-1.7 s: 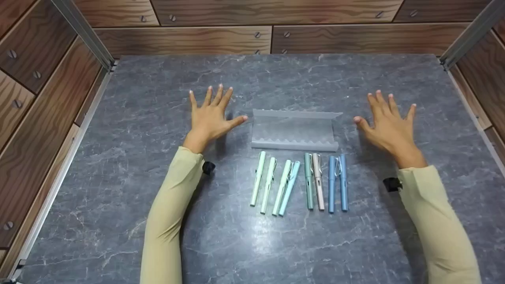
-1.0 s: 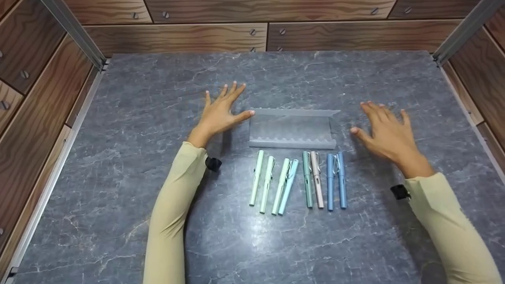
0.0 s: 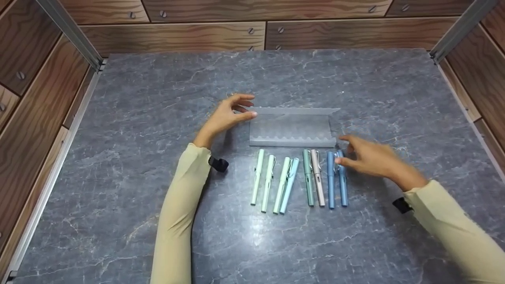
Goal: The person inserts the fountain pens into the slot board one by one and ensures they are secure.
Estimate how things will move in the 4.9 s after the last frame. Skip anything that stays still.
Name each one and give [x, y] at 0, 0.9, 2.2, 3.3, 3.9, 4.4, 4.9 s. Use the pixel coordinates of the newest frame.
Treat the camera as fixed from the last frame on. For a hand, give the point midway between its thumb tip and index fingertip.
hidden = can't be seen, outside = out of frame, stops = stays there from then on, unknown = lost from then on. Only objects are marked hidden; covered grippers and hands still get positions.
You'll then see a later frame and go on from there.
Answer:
blue fountain pen: [342, 178] [343, 178] [348, 165] [350, 122] [340, 113] [336, 112] [333, 115]
right hand: [341, 152] [340, 163] [344, 150] [354, 109] [346, 101] [343, 101] [339, 104]

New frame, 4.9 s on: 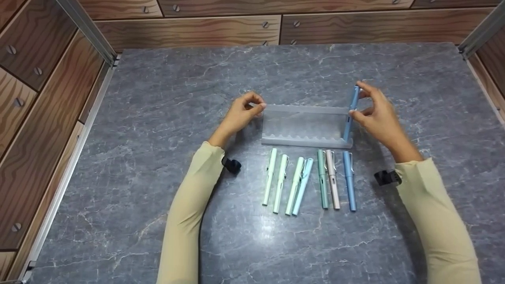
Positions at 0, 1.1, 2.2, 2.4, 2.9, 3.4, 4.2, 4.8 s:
right hand: [358, 102] [357, 107] [363, 120] [364, 125] [361, 139] [357, 156] [353, 166] [353, 165]

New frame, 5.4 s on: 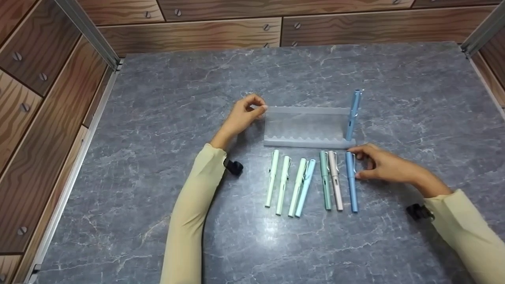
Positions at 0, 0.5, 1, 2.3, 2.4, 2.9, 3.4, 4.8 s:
blue fountain pen: [352, 182] [353, 182] [355, 179] [361, 167] [361, 166] [364, 157] [363, 145] [351, 119]
right hand: [356, 166] [356, 167] [359, 164] [366, 152] [367, 151] [371, 141] [370, 131] [358, 106]

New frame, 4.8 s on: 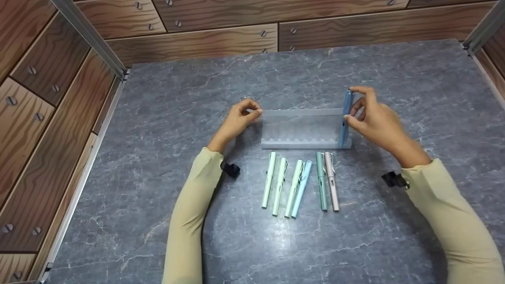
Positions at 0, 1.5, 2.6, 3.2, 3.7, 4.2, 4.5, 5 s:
right hand: [352, 107] [342, 109] [343, 109] [342, 115] [344, 132] [339, 156] [337, 163] [336, 166]

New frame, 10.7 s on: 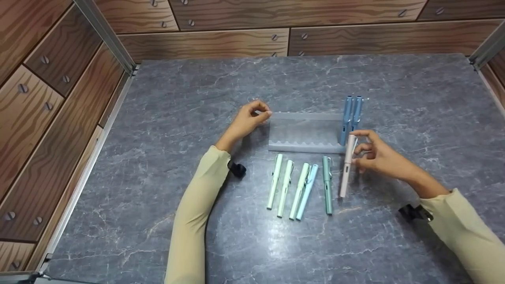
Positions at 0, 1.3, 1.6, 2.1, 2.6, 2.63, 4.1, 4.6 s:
pale pinkish-gray fountain pen: [347, 166] [347, 141] [345, 135] [343, 126] [340, 121] [340, 121] [336, 123] [336, 121]
right hand: [355, 153] [356, 129] [354, 124] [353, 116] [349, 112] [349, 112] [343, 114] [342, 113]

